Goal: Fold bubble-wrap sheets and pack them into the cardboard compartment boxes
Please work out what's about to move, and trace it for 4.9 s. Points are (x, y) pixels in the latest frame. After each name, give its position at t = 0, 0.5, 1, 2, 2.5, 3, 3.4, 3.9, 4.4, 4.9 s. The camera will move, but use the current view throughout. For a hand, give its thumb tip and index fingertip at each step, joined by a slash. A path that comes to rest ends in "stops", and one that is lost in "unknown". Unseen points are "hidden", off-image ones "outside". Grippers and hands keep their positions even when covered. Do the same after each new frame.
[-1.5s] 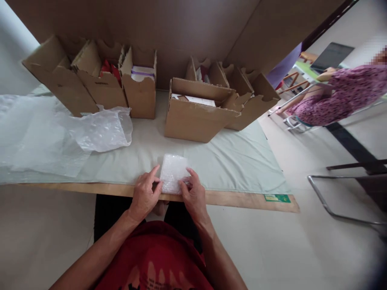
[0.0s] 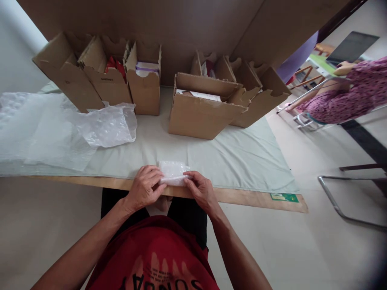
small folded bubble-wrap sheet: (174, 173) (172, 169) (171, 179) (260, 89) (233, 96) hidden hidden hidden hidden hidden
cardboard box with white carton: (201, 109) (201, 109) (201, 109) (201, 109) (201, 109) (201, 109) (201, 109) (208, 112) (191, 100) (182, 109)
left hand: (163, 181)/(164, 181) (160, 170)/(160, 160) (164, 176)/(165, 170) (172, 167)/(173, 159) (170, 173)/(174, 171) (169, 174)/(174, 173) (166, 132)/(160, 119) (181, 118)/(175, 104) (161, 110)/(155, 91) (154, 141)/(138, 113)
right hand: (186, 179)/(182, 175) (177, 167)/(178, 156) (175, 181)/(176, 177) (281, 86)/(274, 92) (240, 95)/(240, 89) (237, 94)/(233, 99) (240, 130)/(242, 123) (225, 121)/(228, 117) (226, 116)/(231, 104) (211, 123)/(213, 110)

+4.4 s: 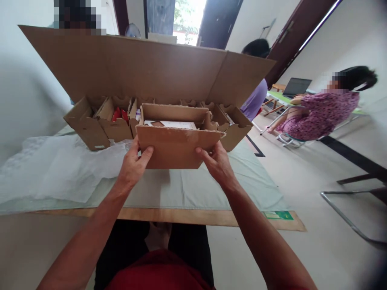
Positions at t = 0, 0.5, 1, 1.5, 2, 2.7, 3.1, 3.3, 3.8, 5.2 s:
cardboard box with white carton: (177, 140) (171, 145) (168, 163) (167, 158) (171, 149) (174, 149) (163, 144) (166, 142) (170, 130) (173, 121)
left hand: (156, 148)/(152, 134) (151, 170)/(139, 150) (158, 210)/(146, 187) (158, 188)/(143, 172) (164, 179)/(152, 163) (162, 176)/(155, 162) (158, 168)/(149, 155) (161, 166)/(153, 154) (167, 148)/(157, 136) (161, 178)/(158, 165)
right hand: (201, 150)/(205, 141) (193, 154)/(195, 144) (189, 159)/(185, 144) (182, 156)/(182, 142) (184, 149)/(180, 143) (182, 165)/(180, 156) (174, 161)/(175, 149) (178, 156)/(178, 145) (194, 130)/(194, 120) (160, 132)/(155, 121)

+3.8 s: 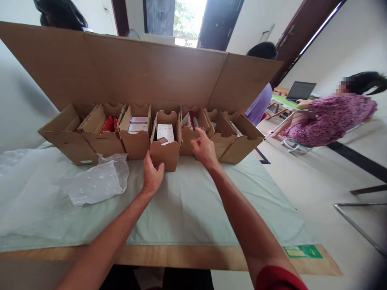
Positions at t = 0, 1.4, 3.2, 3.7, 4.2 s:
cardboard box with white carton: (165, 142) (166, 130) stops
cardboard box with white and purple packs: (136, 131) (136, 131) (204, 188) (200, 186) (200, 186)
clear bubble-wrap sheet: (30, 205) (30, 205) (30, 205) (30, 205) (17, 214)
left hand: (162, 163)/(150, 150) (154, 202)/(151, 186) (171, 216)/(156, 184) (46, 213)/(33, 199) outside/(1, 214)
right hand: (192, 142)/(193, 130) (151, 147)/(146, 134) (223, 206)/(219, 196) (218, 228)/(215, 222) (123, 198)/(132, 177)

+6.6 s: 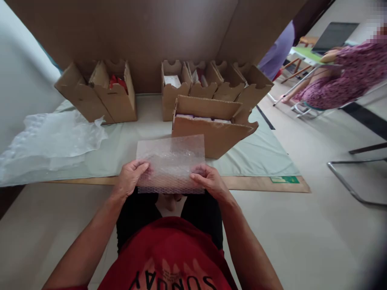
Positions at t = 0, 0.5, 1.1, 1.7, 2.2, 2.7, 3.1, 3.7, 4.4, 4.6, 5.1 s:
clear bubble-wrap sheet: (171, 165) (178, 167) (177, 170) (172, 163) (170, 165) (173, 166) (173, 163) (179, 158) (180, 159) stops
left hand: (152, 164)/(150, 166) (158, 166)/(157, 160) (156, 165)/(153, 158) (148, 160)/(146, 154) (160, 165)/(158, 153) (159, 163)/(158, 151) (153, 189)/(161, 174) (157, 164)/(156, 169) (159, 157)/(154, 148) (158, 155)/(154, 147) (158, 155)/(155, 153)
right hand: (191, 173)/(193, 172) (203, 169)/(202, 170) (208, 151)/(204, 148) (197, 146)/(195, 137) (184, 164)/(185, 153) (186, 161)/(185, 152) (198, 194)/(195, 176) (199, 171)/(200, 167) (202, 165)/(205, 157) (203, 165)/(207, 157) (204, 161)/(208, 155)

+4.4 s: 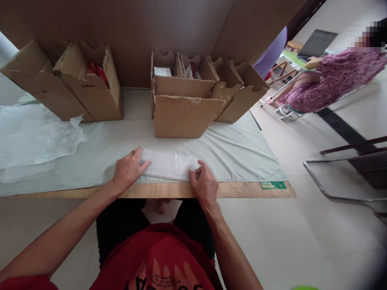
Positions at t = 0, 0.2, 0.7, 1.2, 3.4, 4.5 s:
clear bubble-wrap sheet: (170, 165) (169, 165) (171, 164) (173, 165) (187, 105) (141, 74)
left hand: (147, 161)/(141, 151) (145, 160)/(140, 150) (145, 160)/(142, 157) (148, 161)/(143, 163) (172, 98)/(173, 104) (169, 116)/(158, 100)
right hand: (193, 171)/(197, 162) (194, 171)/(198, 162) (195, 167)/(200, 160) (201, 162)/(202, 165) (210, 97)/(203, 100) (207, 116)/(211, 109)

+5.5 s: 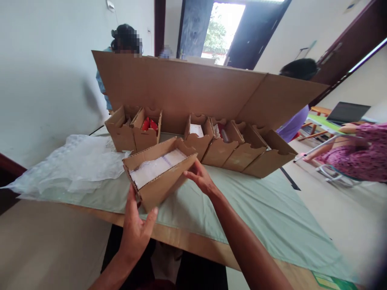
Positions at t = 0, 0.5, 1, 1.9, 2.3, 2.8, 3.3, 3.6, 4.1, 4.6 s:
cardboard box with white and purple packs: (160, 172) (161, 167) (168, 153) (177, 135) (175, 132) stops
cardboard box with red packets: (148, 129) (148, 129) (148, 129) (148, 129) (148, 129) (148, 129) (146, 131) (145, 134) (177, 184) (181, 188)
right hand: (184, 170)/(182, 155) (180, 167)/(182, 157) (181, 171)/(178, 161) (179, 178)/(179, 170) (179, 178)/(178, 171) (179, 178)/(177, 175) (150, 136)/(150, 126) (151, 136)/(148, 137) (213, 199)/(209, 197) (202, 229)/(206, 209)

